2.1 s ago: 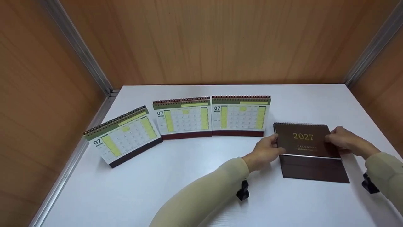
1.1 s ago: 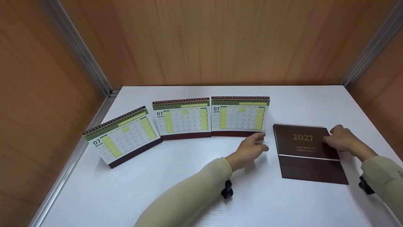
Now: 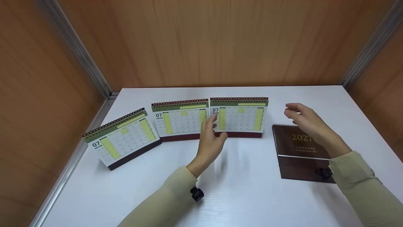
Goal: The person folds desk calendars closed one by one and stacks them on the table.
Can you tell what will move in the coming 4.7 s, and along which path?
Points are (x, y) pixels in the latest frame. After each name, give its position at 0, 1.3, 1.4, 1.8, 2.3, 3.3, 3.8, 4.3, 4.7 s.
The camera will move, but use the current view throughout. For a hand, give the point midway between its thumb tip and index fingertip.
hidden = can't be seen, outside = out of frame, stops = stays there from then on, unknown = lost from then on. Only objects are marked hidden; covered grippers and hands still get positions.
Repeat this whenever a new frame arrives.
right hand: (283, 107) (260, 102) (261, 102) (261, 102) (261, 100) (268, 86) (270, 80) stops

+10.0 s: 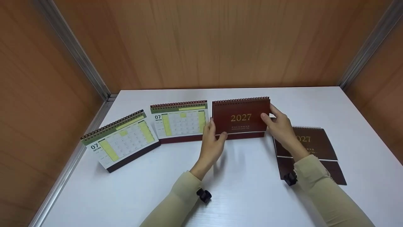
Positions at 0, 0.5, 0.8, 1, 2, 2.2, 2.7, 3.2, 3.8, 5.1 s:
red 2027 desk calendar: (241, 119) (242, 118) (243, 119) (245, 120) (245, 132) (245, 134) (244, 139) (243, 142) (242, 144) (242, 149)
left hand: (215, 124) (215, 124) (214, 122) (214, 121) (214, 124) (215, 125) (214, 128) (214, 129) (214, 131) (214, 135)
right hand: (260, 107) (261, 106) (264, 106) (266, 106) (267, 118) (267, 121) (267, 126) (265, 127) (263, 129) (261, 135)

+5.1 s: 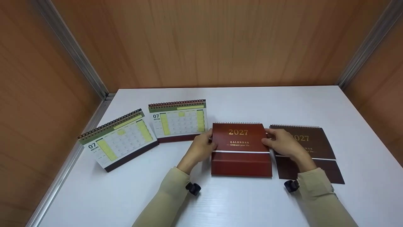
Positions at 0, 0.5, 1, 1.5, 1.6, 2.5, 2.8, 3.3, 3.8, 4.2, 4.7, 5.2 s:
left hand: (213, 134) (213, 135) (212, 135) (215, 136) (215, 136) (228, 131) (227, 128) (227, 131) (228, 135) (228, 138) unknown
right hand: (260, 134) (259, 134) (258, 136) (259, 134) (260, 134) (251, 130) (247, 126) (243, 134) (241, 135) (240, 138) (240, 139) unknown

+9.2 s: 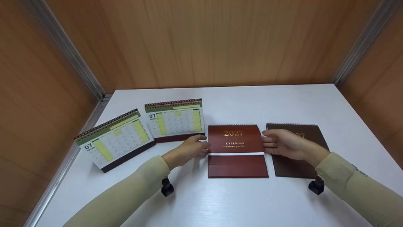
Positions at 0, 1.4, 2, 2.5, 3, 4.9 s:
red 2027 desk calendar: (237, 150) (236, 148) (240, 143) (250, 141) (270, 142) (302, 147)
left hand: (205, 141) (207, 143) (211, 138) (221, 138) (240, 136) (274, 143)
right hand: (259, 134) (256, 135) (261, 130) (271, 128) (289, 131) (323, 136)

